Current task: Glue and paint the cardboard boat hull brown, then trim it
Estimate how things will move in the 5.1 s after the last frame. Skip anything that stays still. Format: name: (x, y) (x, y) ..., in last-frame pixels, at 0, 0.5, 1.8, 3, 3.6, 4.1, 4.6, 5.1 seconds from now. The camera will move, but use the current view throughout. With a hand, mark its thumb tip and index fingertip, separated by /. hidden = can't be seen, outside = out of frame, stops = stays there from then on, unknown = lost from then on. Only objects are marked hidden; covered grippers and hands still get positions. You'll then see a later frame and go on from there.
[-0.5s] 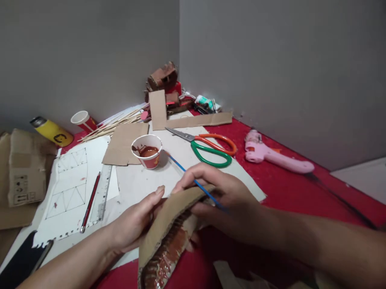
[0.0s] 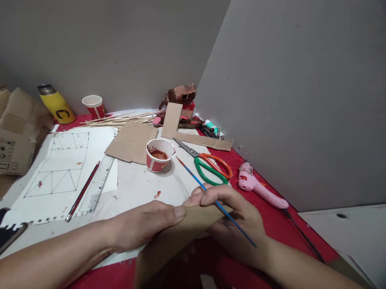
cardboard boat hull: (172, 239) (173, 233) (178, 224) (179, 217) (164, 242) (157, 223) (156, 223) (155, 221)
blue paintbrush: (214, 201) (217, 191) (220, 179) (221, 177) (200, 187) (213, 196) (229, 208) (228, 206)
left hand: (187, 208)/(201, 254) (181, 196)/(199, 250) (180, 193)/(190, 238) (180, 191)/(187, 232) (177, 189)/(198, 208) (162, 178)/(187, 201) (160, 179)/(178, 200) (160, 177)/(168, 192)
right hand: (199, 220)/(204, 206) (197, 202)/(203, 194) (201, 188)/(207, 180) (200, 187)/(206, 179) (185, 200)/(187, 187) unknown

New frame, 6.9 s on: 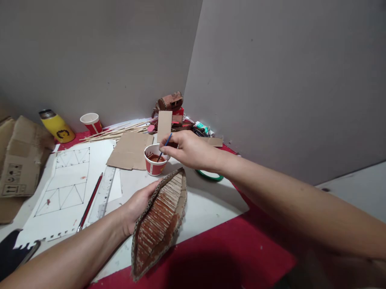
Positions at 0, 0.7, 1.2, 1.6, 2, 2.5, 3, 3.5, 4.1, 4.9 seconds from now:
blue paintbrush: (165, 146) (190, 142) (210, 167) (207, 178) (210, 180) (208, 183) (215, 187) (213, 185) (217, 187) (224, 187)
left hand: (168, 180)/(182, 199) (164, 179)/(180, 197) (165, 179)/(180, 195) (166, 180)/(179, 193) (166, 181)/(178, 193) stops
right hand: (163, 149)/(160, 154) (192, 136)/(193, 141) (213, 157)/(211, 163) (205, 175)/(201, 180) (203, 177)/(200, 187) (203, 184)/(195, 187) (207, 190)/(199, 191) (207, 184)/(203, 193) (205, 185)/(204, 196) (208, 186)/(204, 193)

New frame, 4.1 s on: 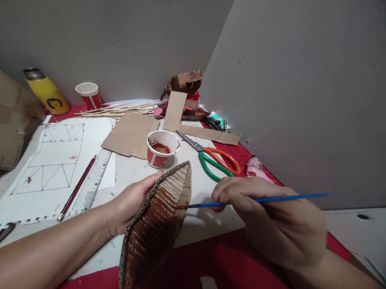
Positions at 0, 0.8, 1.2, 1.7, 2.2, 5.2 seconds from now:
blue paintbrush: (244, 201) (256, 204) (248, 201) (266, 208) (262, 214) (259, 218)
left hand: (166, 176)/(179, 192) (166, 175)/(179, 190) (167, 175)/(181, 191) (167, 176)/(181, 191) (166, 175)/(179, 190) (167, 176)/(179, 185)
right hand: (224, 195)/(221, 210) (228, 196)/(222, 206) (226, 199)/(218, 203) (236, 200)/(225, 205) (230, 205)/(222, 211) (237, 209)/(224, 212)

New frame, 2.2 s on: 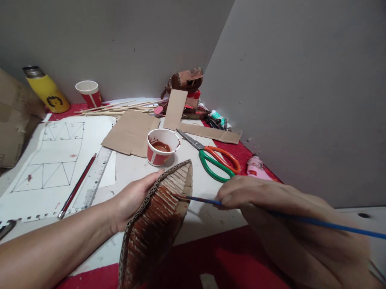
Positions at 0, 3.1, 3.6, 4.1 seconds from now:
blue paintbrush: (262, 211) (260, 215) (249, 214) (249, 219)
right hand: (230, 202)/(222, 208) (237, 207)/(224, 209) (221, 210)/(210, 211) (233, 216)/(213, 216)

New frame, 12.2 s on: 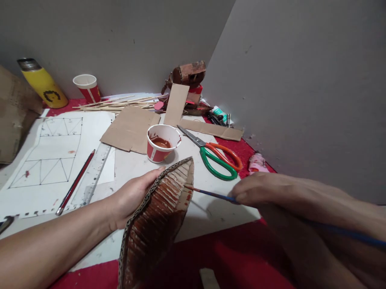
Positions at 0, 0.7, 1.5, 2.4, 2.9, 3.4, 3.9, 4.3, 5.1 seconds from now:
cardboard boat hull: (156, 221) (155, 220) (155, 219) (154, 212) (154, 213) (155, 213) stops
blue paintbrush: (271, 212) (187, 126) (172, 131) (218, 135) (244, 160) (242, 177) (251, 186) (246, 189) (239, 192)
left hand: (166, 171)/(183, 186) (168, 171)/(180, 187) (167, 169)/(179, 186) (163, 167)/(178, 186) (163, 169)/(176, 183) (163, 170)/(175, 184) (164, 170)/(177, 184) (165, 168)/(178, 181) (165, 168)/(179, 180)
right hand: (254, 197)/(236, 204) (177, 129)/(178, 145) (163, 131)/(163, 142) (226, 129)/(224, 137) (243, 153)/(236, 159) (229, 174)/(224, 177) (229, 182)/(225, 184) (228, 187)/(220, 186) (228, 191)/(217, 190)

